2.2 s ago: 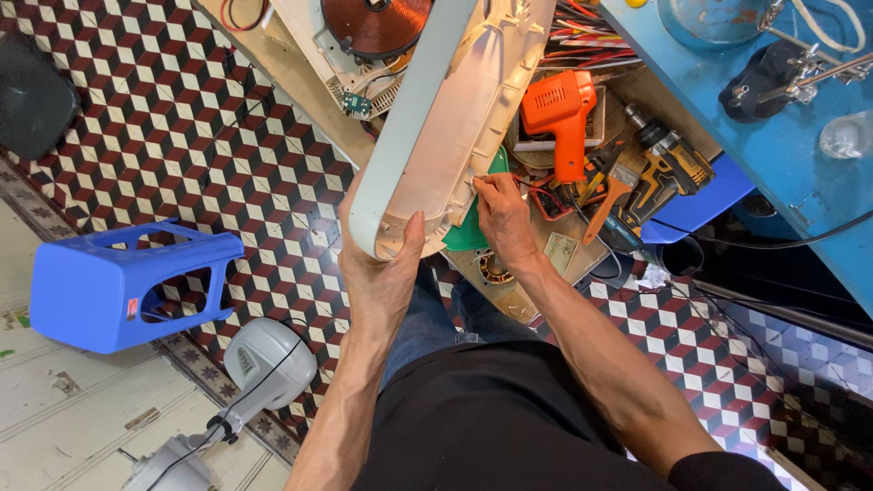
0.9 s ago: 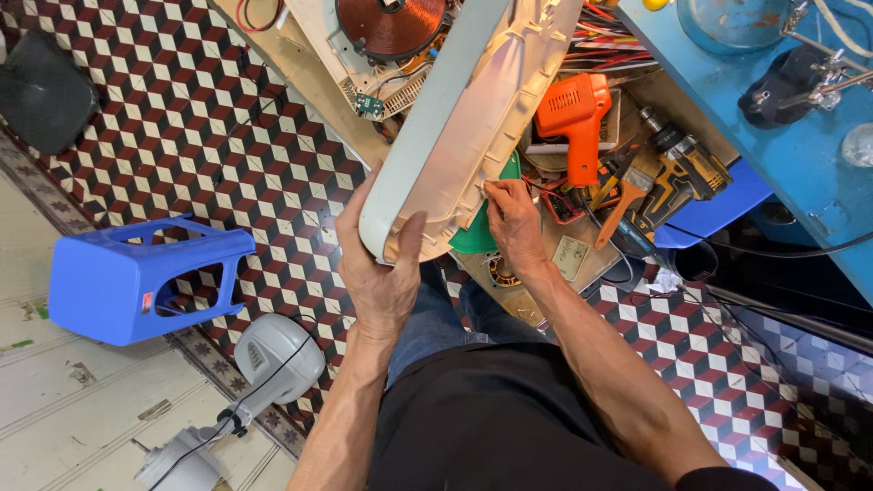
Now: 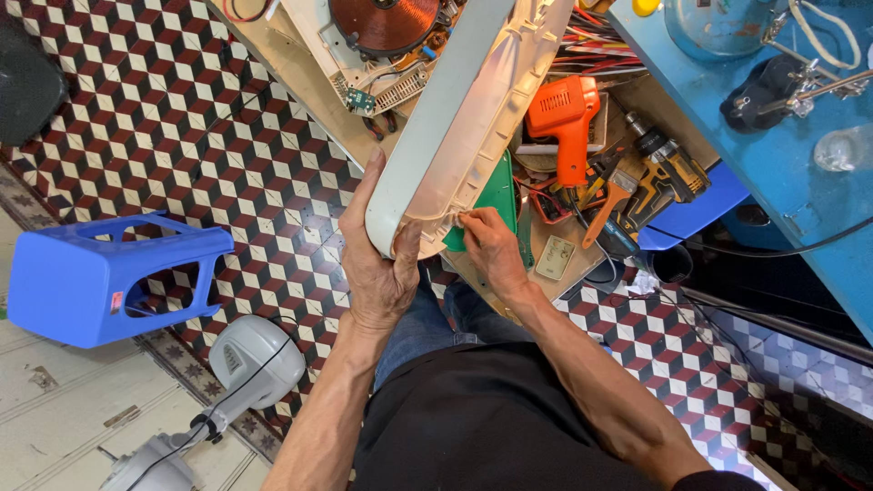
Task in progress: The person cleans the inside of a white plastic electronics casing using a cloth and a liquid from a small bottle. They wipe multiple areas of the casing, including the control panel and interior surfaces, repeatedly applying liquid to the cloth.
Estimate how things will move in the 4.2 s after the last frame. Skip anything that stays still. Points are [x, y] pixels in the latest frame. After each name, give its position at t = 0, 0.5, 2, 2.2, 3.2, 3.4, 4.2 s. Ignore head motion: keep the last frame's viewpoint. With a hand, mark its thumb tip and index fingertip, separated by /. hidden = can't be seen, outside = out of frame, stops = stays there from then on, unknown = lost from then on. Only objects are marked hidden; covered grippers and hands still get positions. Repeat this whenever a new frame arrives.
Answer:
white plastic electronics casing: [472, 93] [475, 92] [469, 99] [465, 98] [455, 103] [454, 106] [450, 109]
small white cleaning cloth: [458, 217] [462, 214] [460, 218] [480, 221] [452, 224] [452, 222] [466, 231]
left hand: [424, 219]/[374, 175] [416, 213]/[370, 174] [414, 213]/[368, 174] [409, 212]/[362, 175] [413, 216]/[364, 176] [415, 215]/[366, 174] [401, 210]/[357, 175]
right hand: [466, 232]/[462, 218] [476, 224]/[468, 208] [471, 234]/[461, 225] [485, 230]/[479, 223] [455, 241]/[460, 225] [456, 231]/[456, 222] [473, 236]/[472, 229]

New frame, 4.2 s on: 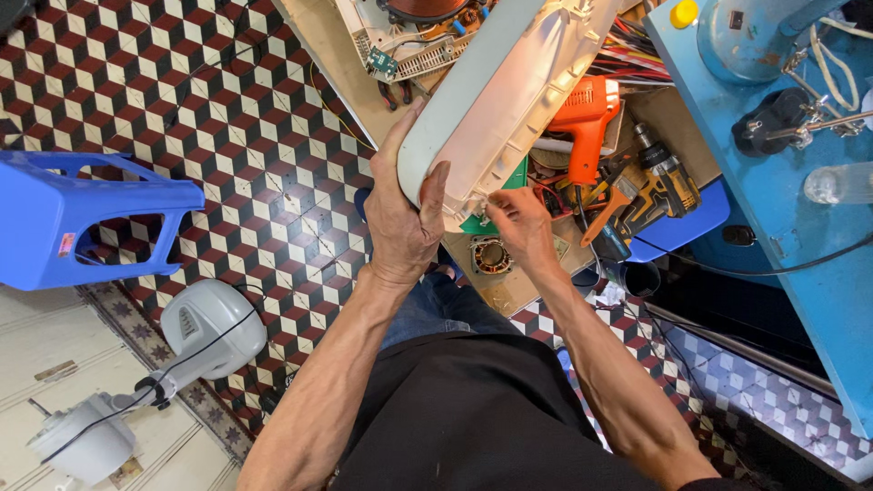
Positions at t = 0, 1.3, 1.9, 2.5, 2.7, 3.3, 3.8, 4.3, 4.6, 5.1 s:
white plastic electronics casing: [518, 65] [509, 67] [509, 64] [520, 59] [526, 55] [524, 46] [525, 47] [525, 42] [533, 46] [525, 40]
small white cleaning cloth: [480, 209] [481, 223] [462, 204] [461, 200] [461, 196] [477, 199] [465, 199] [450, 191] [462, 193] [451, 190]
left hand: [443, 167]/[405, 120] [428, 141]/[392, 92] [431, 142]/[395, 95] [440, 146]/[400, 98] [441, 147]/[403, 101] [430, 132]/[391, 89] [427, 132]/[387, 85] stops
right hand: [487, 214]/[486, 207] [489, 231]/[484, 224] [467, 218]/[473, 199] [468, 201]/[468, 194] [468, 201]/[468, 190] [485, 206]/[485, 195] [470, 201]/[467, 191] [459, 196]/[455, 188] stops

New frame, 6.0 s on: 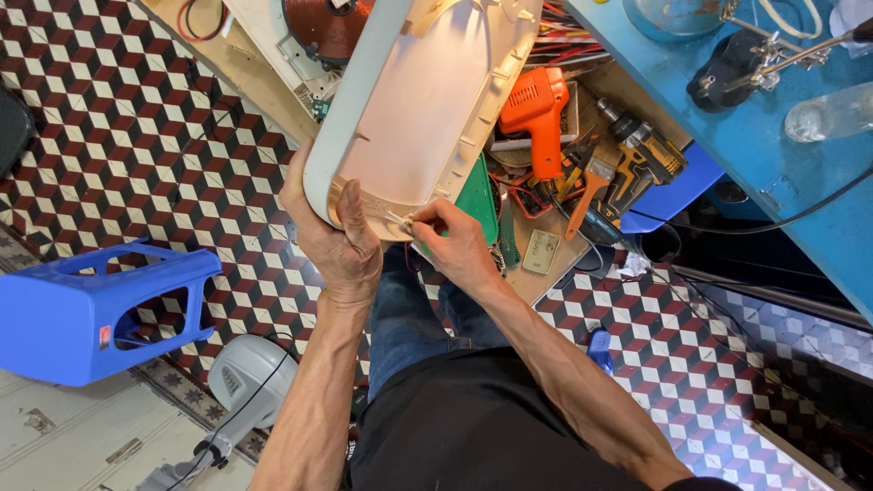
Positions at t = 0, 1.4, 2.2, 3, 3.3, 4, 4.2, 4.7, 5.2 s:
white plastic electronics casing: [430, 79] [381, 132] [378, 128] [387, 138] [388, 140] [380, 149] stops
small white cleaning cloth: [408, 222] [433, 203] [455, 134] [456, 173] [452, 181] [439, 216] [470, 190] [454, 190] [462, 176]
left hand: [353, 186]/[309, 153] [344, 287]/[292, 263] [335, 301]/[282, 278] [338, 293]/[290, 271] [343, 291]/[295, 269] [342, 294]/[293, 274] [342, 294]/[291, 273] [343, 290]/[293, 268] [333, 311]/[280, 288]
right hand: [421, 224]/[423, 221] [440, 199]/[446, 196] [462, 151]/[463, 146] [466, 164]/[461, 160] [462, 173]/[456, 169] [447, 217]/[446, 210] [481, 195]/[473, 183] [459, 193]/[463, 190] [463, 186]/[468, 190]

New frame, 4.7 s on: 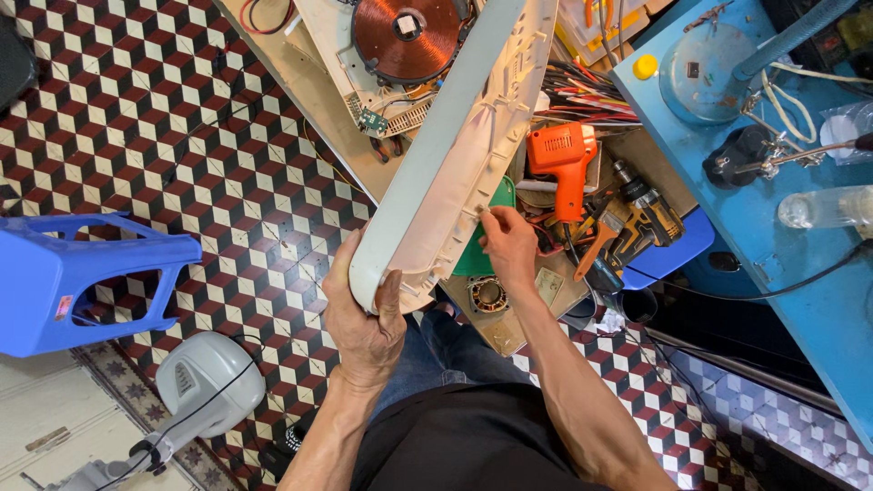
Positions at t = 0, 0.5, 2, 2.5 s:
white plastic electronics casing: [460, 142] [455, 149] [395, 169] [393, 135]
left hand: [394, 271]/[352, 241] [379, 290]/[334, 259] [306, 237]/[254, 162] [311, 111]/[236, 10]

